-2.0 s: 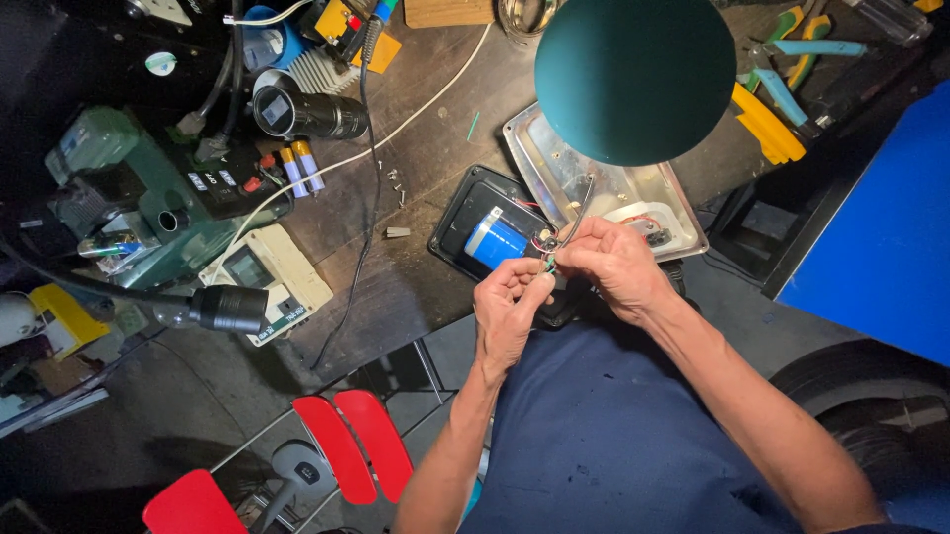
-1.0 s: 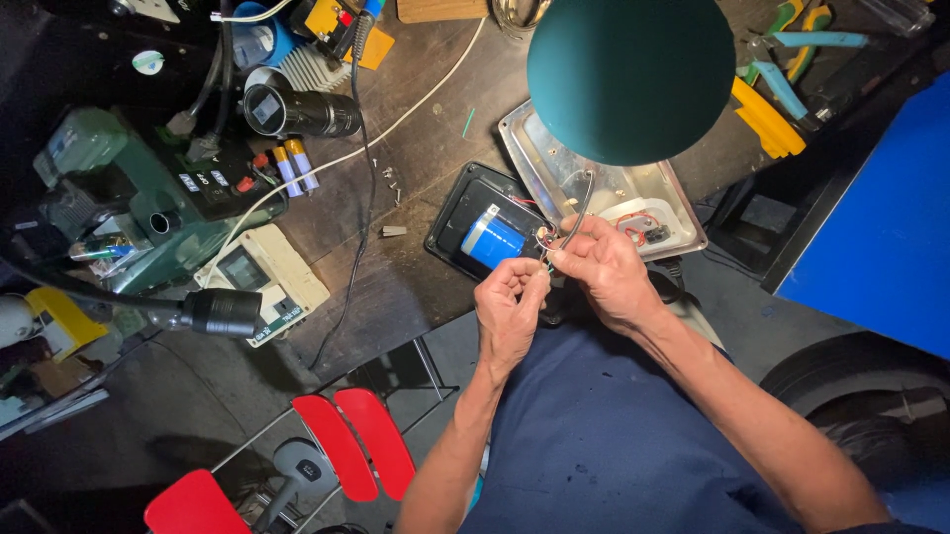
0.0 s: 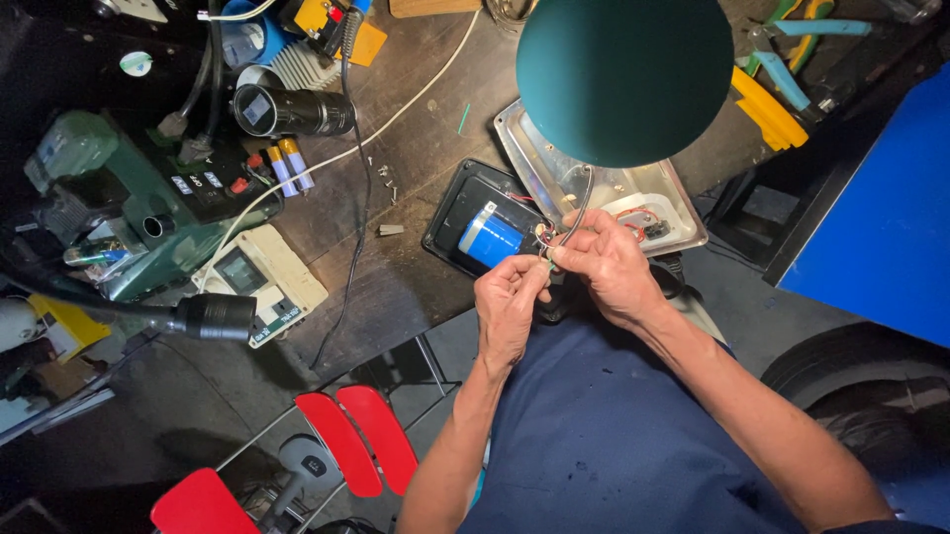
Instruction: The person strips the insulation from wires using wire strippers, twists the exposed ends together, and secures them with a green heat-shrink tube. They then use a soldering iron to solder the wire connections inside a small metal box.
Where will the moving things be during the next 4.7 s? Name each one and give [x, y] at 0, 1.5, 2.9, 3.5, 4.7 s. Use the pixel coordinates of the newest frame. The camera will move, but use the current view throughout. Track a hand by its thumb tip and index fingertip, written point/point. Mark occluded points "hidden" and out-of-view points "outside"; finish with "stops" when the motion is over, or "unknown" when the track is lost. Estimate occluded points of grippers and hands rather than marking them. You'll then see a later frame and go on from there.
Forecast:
bunch of thin wires with green sleeve: [549, 252] [556, 256] [556, 257] [559, 265] [566, 262]
left hand: [545, 266]/[550, 263] [554, 274]/[552, 269] [552, 272]/[552, 274] [549, 286]/[545, 274] [571, 279]/[564, 273]
right hand: [551, 254]/[563, 219] [554, 268]/[563, 224] [555, 262]/[566, 235] [563, 277]/[565, 230] [575, 263]/[573, 258]

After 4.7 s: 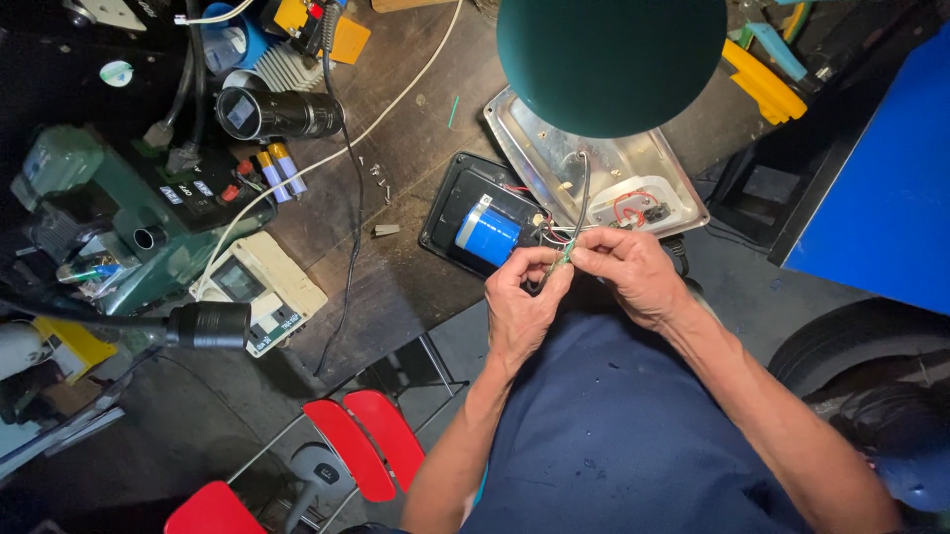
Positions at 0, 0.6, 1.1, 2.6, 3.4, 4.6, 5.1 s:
soldering iron with blue-green handle: outside outside outside outside [356, 36] hidden [528, 201]
blue spool of solder: hidden hidden hidden hidden outside outside [370, 166]
left hand: [570, 268]/[563, 262] [569, 266]/[563, 261] [557, 271]/[556, 262] [538, 285]/[539, 260] [354, 63]/[365, 102] outside [384, 170]/[353, 149]
right hand: [574, 252]/[572, 247] [570, 249]/[568, 248] [568, 267]/[565, 264] [595, 307]/[587, 274] [652, 379]/[647, 364] unknown

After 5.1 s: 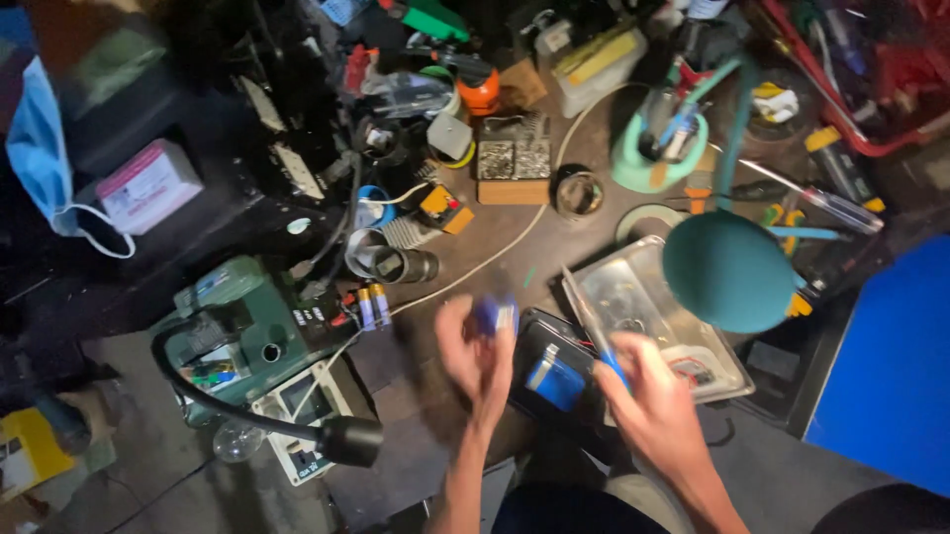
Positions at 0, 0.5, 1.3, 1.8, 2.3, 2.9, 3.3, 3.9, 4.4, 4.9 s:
soldering iron with blue-green handle: [609, 356] [511, 234] [538, 207] [535, 220] [527, 206] [504, 298] [614, 515] [663, 507] [653, 508] [693, 504]
blue spool of solder: [494, 316] [436, 488] hidden hidden hidden hidden [505, 439] [605, 517] [627, 529] [623, 519]
left hand: [501, 320]/[473, 301] [445, 501]/[443, 460] [450, 485]/[454, 478] [463, 438]/[446, 424] [460, 473]/[432, 462] [443, 464]/[432, 435] [515, 460]/[512, 421] [622, 517]/[600, 491] outside/[623, 504] [630, 532]/[634, 516]
right hand: [602, 373]/[613, 346] [528, 247]/[533, 239] [561, 189]/[555, 213] [531, 223]/[550, 231] [546, 190]/[547, 220] [504, 308]/[516, 322] outside/[599, 523] [616, 507]/[618, 500] [634, 509]/[640, 521] [662, 503]/[665, 521]

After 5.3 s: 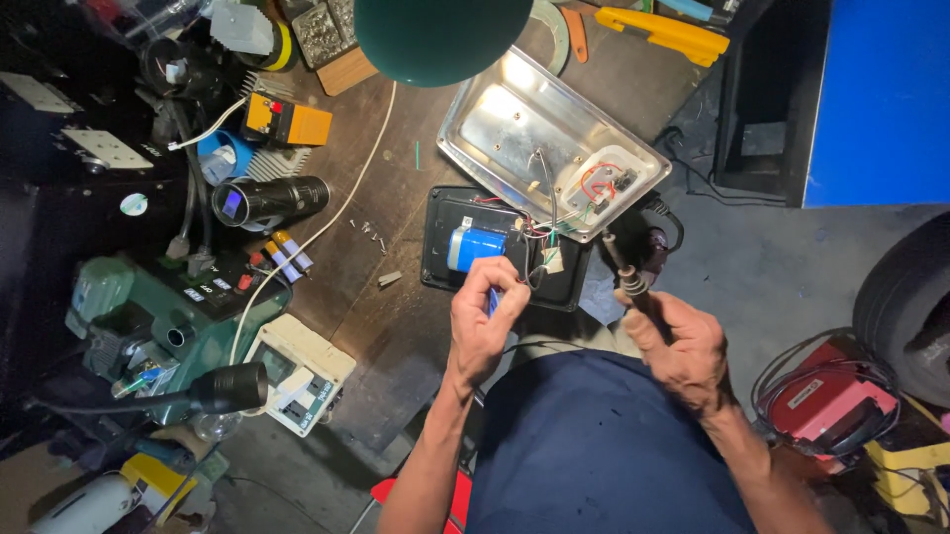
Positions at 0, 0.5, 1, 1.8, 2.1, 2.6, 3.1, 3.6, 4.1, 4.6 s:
soldering iron with blue-green handle: [646, 304] [653, 310] [634, 306] [626, 302] stops
blue spool of solder: [494, 300] [501, 291] [502, 295] [503, 298] [504, 297] [512, 308] stops
left hand: [523, 287]/[521, 299] [535, 277]/[525, 291] [535, 277]/[529, 291] [537, 276]/[532, 288] stops
right hand: [630, 307]/[625, 319] [650, 314]/[654, 300] [624, 307]/[635, 296] [619, 303]/[629, 293] stops

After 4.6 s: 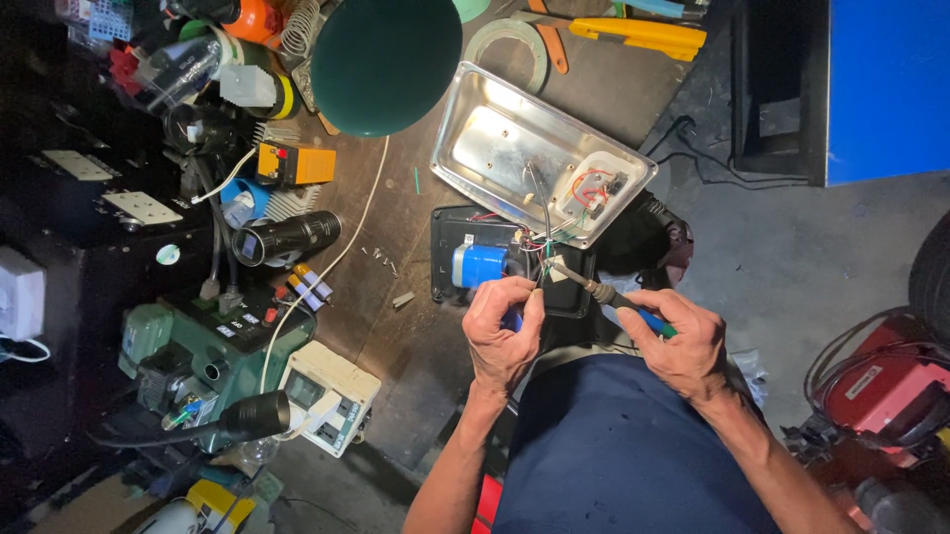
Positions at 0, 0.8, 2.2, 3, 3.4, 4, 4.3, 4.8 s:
soldering iron with blue-green handle: [623, 304] [624, 306] [626, 305] [651, 307] [645, 308] [645, 302] stops
blue spool of solder: [512, 319] [511, 319] [515, 320] [502, 319] [517, 319] [522, 309] [528, 311] [535, 323]
left hand: [539, 289]/[534, 302] [537, 290]/[535, 300] [543, 290]/[540, 301] [528, 295]/[524, 306] [542, 289]/[537, 301] [558, 290]/[541, 284] [552, 289]/[546, 296] [553, 298]/[547, 303]
right hand: [622, 306]/[630, 297] [620, 307]/[629, 298] [624, 309]/[630, 300] [647, 312]/[655, 301] [638, 312]/[649, 299] [644, 306]/[653, 294] [654, 309]/[656, 294] [640, 305]/[646, 292]

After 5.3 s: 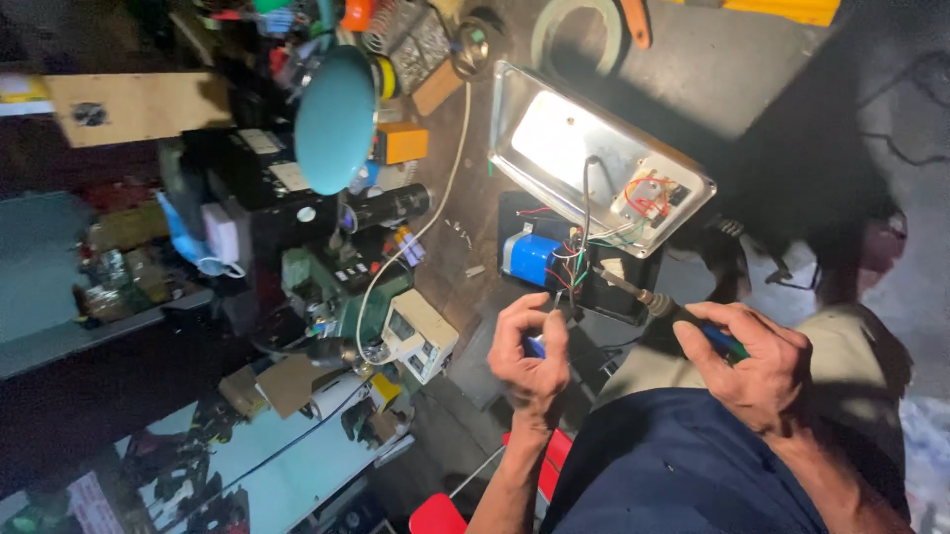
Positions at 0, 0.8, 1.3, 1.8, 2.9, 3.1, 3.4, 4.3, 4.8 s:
soldering iron with blue-green handle: [687, 319] [784, 338] [743, 346] [741, 322] [728, 131] [722, 127] [730, 186] [655, 261] [632, 259]
blue spool of solder: [534, 346] [349, 245] [356, 298] [363, 349] [522, 269] [515, 262] [516, 311] [505, 296] [513, 292]
teal desk lamp: [335, 120] [330, 96] [315, 98] stops
black case with blue battery: [568, 258] [568, 258] [568, 258] [568, 258] [507, 222] [499, 215] stops
left hand: [544, 314]/[543, 322] [374, 198]/[294, 132] [300, 139]/[261, 75] [417, 304]/[355, 278] [542, 245]/[513, 249] [537, 240]/[507, 240] [538, 293]/[509, 281] [518, 265]/[518, 269] [524, 259]/[525, 265]
right hand: [683, 323]/[691, 311] [783, 357]/[791, 332] [740, 356]/[743, 337] [735, 335]/[742, 313] [681, 144]/[703, 127] [681, 140]/[701, 123] [709, 195]/[715, 189] [642, 266]/[652, 247] [617, 263]/[630, 247]

